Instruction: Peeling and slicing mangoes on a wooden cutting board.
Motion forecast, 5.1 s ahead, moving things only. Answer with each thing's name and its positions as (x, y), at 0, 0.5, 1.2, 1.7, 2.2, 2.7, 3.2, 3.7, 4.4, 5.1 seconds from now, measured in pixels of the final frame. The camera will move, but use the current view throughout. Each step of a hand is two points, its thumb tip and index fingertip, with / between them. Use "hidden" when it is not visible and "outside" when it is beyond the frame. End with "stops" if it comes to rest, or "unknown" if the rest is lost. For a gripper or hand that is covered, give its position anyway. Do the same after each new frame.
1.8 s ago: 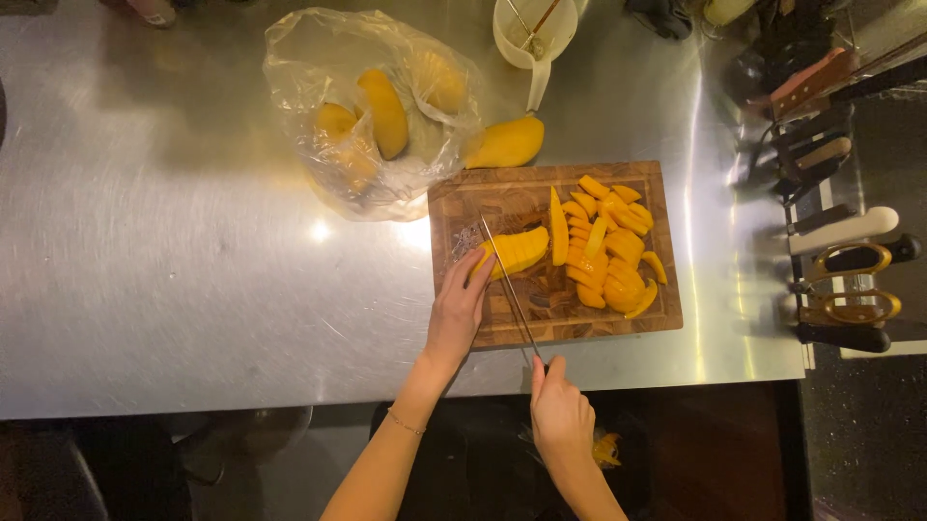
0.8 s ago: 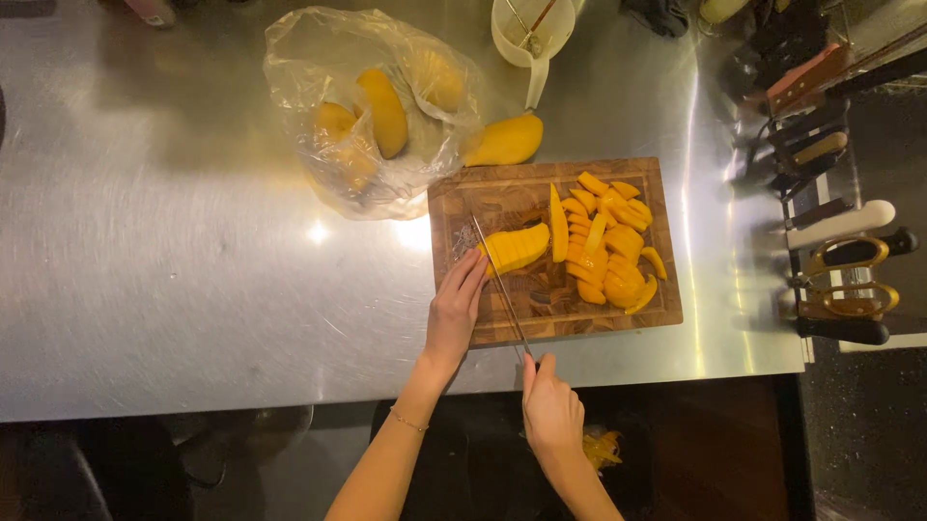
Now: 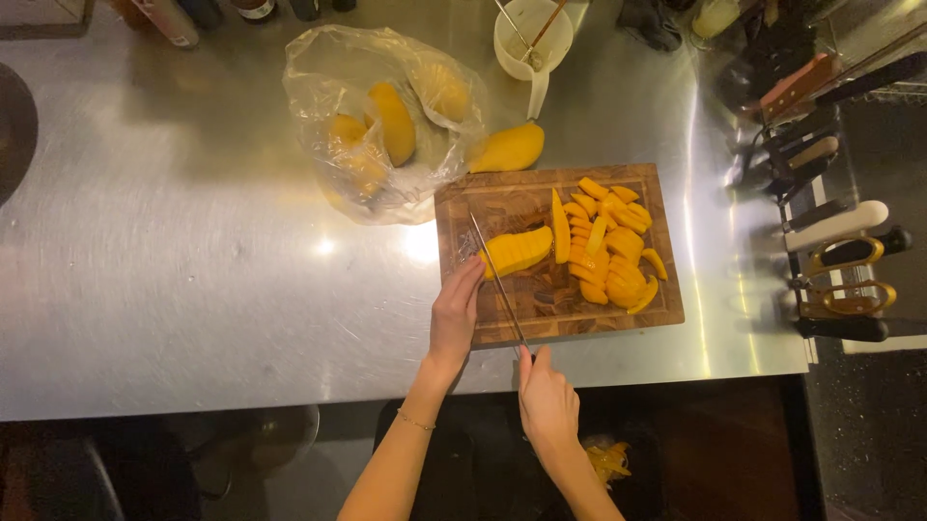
serrated knife with black handle: (505, 295) (500, 293) (647, 264) (641, 250) (660, 249) (517, 315) (537, 286) (514, 307) (517, 301) (669, 243)
peeled mango cheek cut into slices: (516, 252) (516, 252) (516, 252) (516, 252) (516, 252) (516, 252) (539, 225) stops
long peeled mango strip: (559, 227) (559, 227) (559, 227) (553, 212) (554, 231) (428, 316) (469, 271) (484, 258) (491, 261) (530, 259)
left hand: (477, 283)/(479, 262) (479, 288)/(486, 261) (581, 230)/(562, 204) (551, 235)/(543, 216) (555, 249)/(544, 232) (426, 307)/(420, 312) (465, 269)/(461, 264) (475, 273)/(472, 256) (486, 261)/(477, 242) (519, 265)/(506, 250)
right hand: (523, 352)/(539, 367) (515, 346)/(532, 362) (659, 330)/(648, 356) (674, 305)/(673, 321) (694, 302)/(692, 327) (562, 355)/(571, 359) (551, 341)/(561, 356) (538, 359)/(555, 373) (548, 358)/(554, 376) (688, 296)/(680, 325)

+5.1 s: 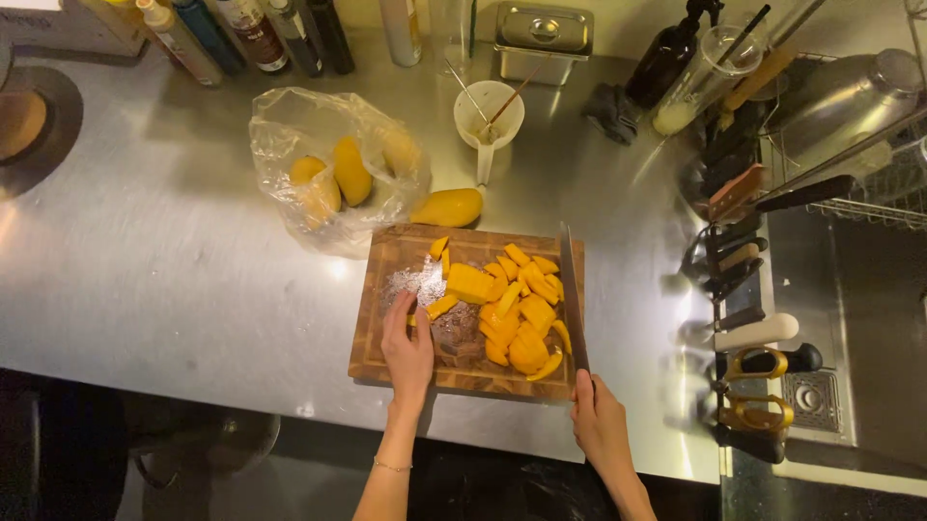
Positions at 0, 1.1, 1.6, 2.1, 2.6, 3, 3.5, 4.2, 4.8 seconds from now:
serrated knife with black handle: (575, 318) (592, 318) (562, 315) (580, 413) outside outside (491, 303) (400, 261) (364, 308)
peeled mango cheek cut into slices: (469, 282) (489, 300) (481, 310) stops
long peeled mango strip: (435, 308) (458, 353) (458, 353) (458, 353) (458, 353) (458, 353) (458, 353) (458, 353) hidden
yellow mango: (448, 208) (448, 208) (448, 208) (447, 201) (446, 194) (445, 189) (362, 272) (371, 324) (324, 260)
left hand: (421, 312)/(416, 296) (481, 260)/(486, 247) (339, 162)/(337, 148) (444, 233)/(450, 211) unknown
right hand: (581, 373)/(573, 401) (589, 363)/(575, 387) (545, 363)/(526, 378) (531, 464)/(516, 468) outside outside (483, 354)/(461, 364) (379, 318)/(380, 329) (368, 310)/(361, 272)

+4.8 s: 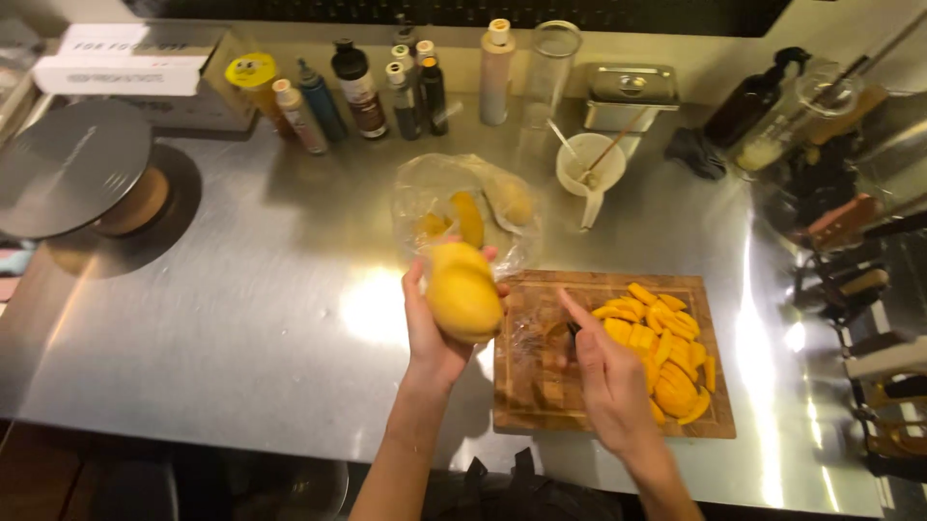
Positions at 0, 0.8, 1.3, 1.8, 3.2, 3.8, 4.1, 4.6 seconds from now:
serrated knife with black handle: (575, 330) (455, 351) (457, 352) (494, 340) (506, 318) (521, 306) (525, 302) (536, 298)
yellow mango: (463, 292) (478, 297) (486, 306) (475, 295) (477, 300) (463, 297) (485, 310) (510, 324)
left hand: (414, 261)/(452, 235) (453, 261)/(500, 259) (461, 272)/(493, 253) (447, 265)/(475, 246) (425, 267)/(459, 236) (420, 274)/(461, 257) (449, 286)/(489, 276) (479, 294)/(512, 292)
right hand: (588, 332)/(562, 297) (535, 377)/(530, 313) (531, 386)/(526, 323) (548, 373)/(544, 315) (558, 352)/(549, 299) (575, 340)/(572, 287) (560, 334)/(556, 282) (579, 333)/(580, 280)

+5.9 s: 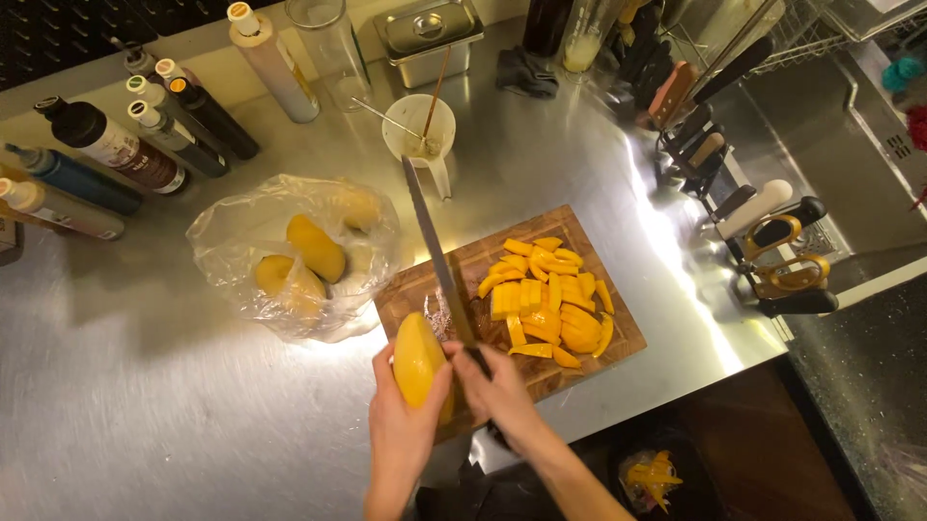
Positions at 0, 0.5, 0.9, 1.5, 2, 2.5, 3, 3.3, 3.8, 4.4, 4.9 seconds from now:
serrated knife with black handle: (449, 289) (479, 301) (483, 286) (413, 418) (541, 495) outside outside outside outside outside outside
yellow mango: (420, 362) (455, 345) (462, 334) (414, 373) (599, 440) outside outside outside outside outside outside
cut mango half with skin: hidden (343, 386) (343, 398) (334, 404) stops
left hand: (444, 372)/(416, 343) (326, 384)/(343, 375) (316, 389)/(302, 379) (366, 333)/(394, 322) (558, 379)/(583, 389) outside outside outside outside outside outside
right hand: (464, 350)/(449, 342) (483, 334)/(464, 347) (496, 322)/(478, 334) (452, 433)/(449, 377) outside outside outside outside outside outside outside

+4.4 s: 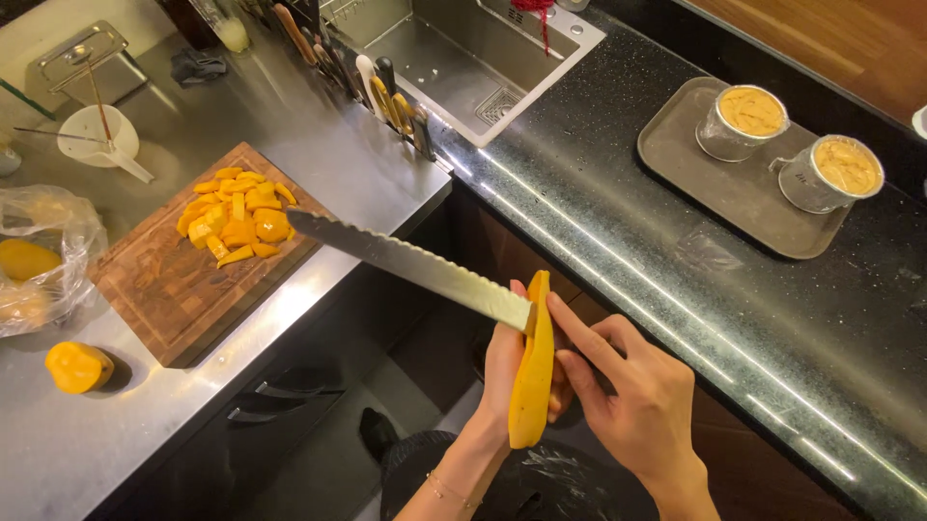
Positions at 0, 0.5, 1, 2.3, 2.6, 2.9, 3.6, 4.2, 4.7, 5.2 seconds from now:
serrated knife with black handle: (452, 282) (497, 270) (549, 315) (409, 368) (407, 381) (407, 378) (411, 358) (422, 332) (437, 303) (459, 293)
yellow mango: (532, 359) (536, 372) (432, 359) (455, 328) (462, 334) (468, 342) (475, 351) (483, 353) (499, 361) (510, 375)
left hand: (502, 293)/(547, 352) (531, 305)/(554, 361) (413, 322)/(433, 327) (438, 296)/(454, 276) (445, 297)/(466, 276) (443, 301)/(470, 282) (434, 305)/(476, 291) (445, 305)/(492, 294) (463, 315)/(517, 296) (493, 328)/(545, 330)
right hand: (556, 352)/(554, 296) (564, 333)/(564, 288) (574, 357)/(563, 333) (495, 408)/(485, 368) (501, 415)/(489, 374) (510, 414)/(495, 366) (511, 399)/(495, 348) (517, 377)/(504, 328) (526, 353)/(515, 305) (542, 346)/(531, 300)

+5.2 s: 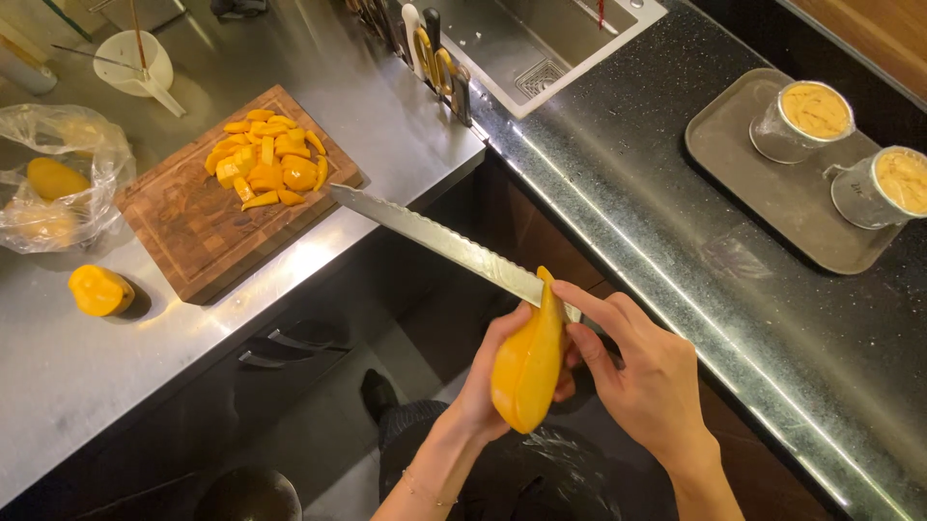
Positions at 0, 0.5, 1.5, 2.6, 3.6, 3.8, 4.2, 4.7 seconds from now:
serrated knife with black handle: (488, 265) (521, 264) (439, 340) (433, 349) (442, 337) (447, 328) (453, 312) (468, 299)
yellow mango: (529, 355) (520, 372) (483, 306) (485, 310) (496, 328) (501, 336) (504, 342) (514, 355)
left hand: (517, 306)/(570, 314) (529, 339)/(560, 329) (468, 272)/(484, 255) (463, 272)/(489, 250) (473, 284)/(505, 258) (476, 288)/(511, 263) (481, 292)/(522, 270) (498, 304)/(541, 285)
right hand: (567, 329)/(563, 281) (581, 331)/(583, 315) (524, 380)/(521, 333) (524, 396)/(512, 347) (535, 390)/(523, 337) (541, 382)/(530, 328) (545, 369)/(535, 316) (559, 356)/(552, 303)

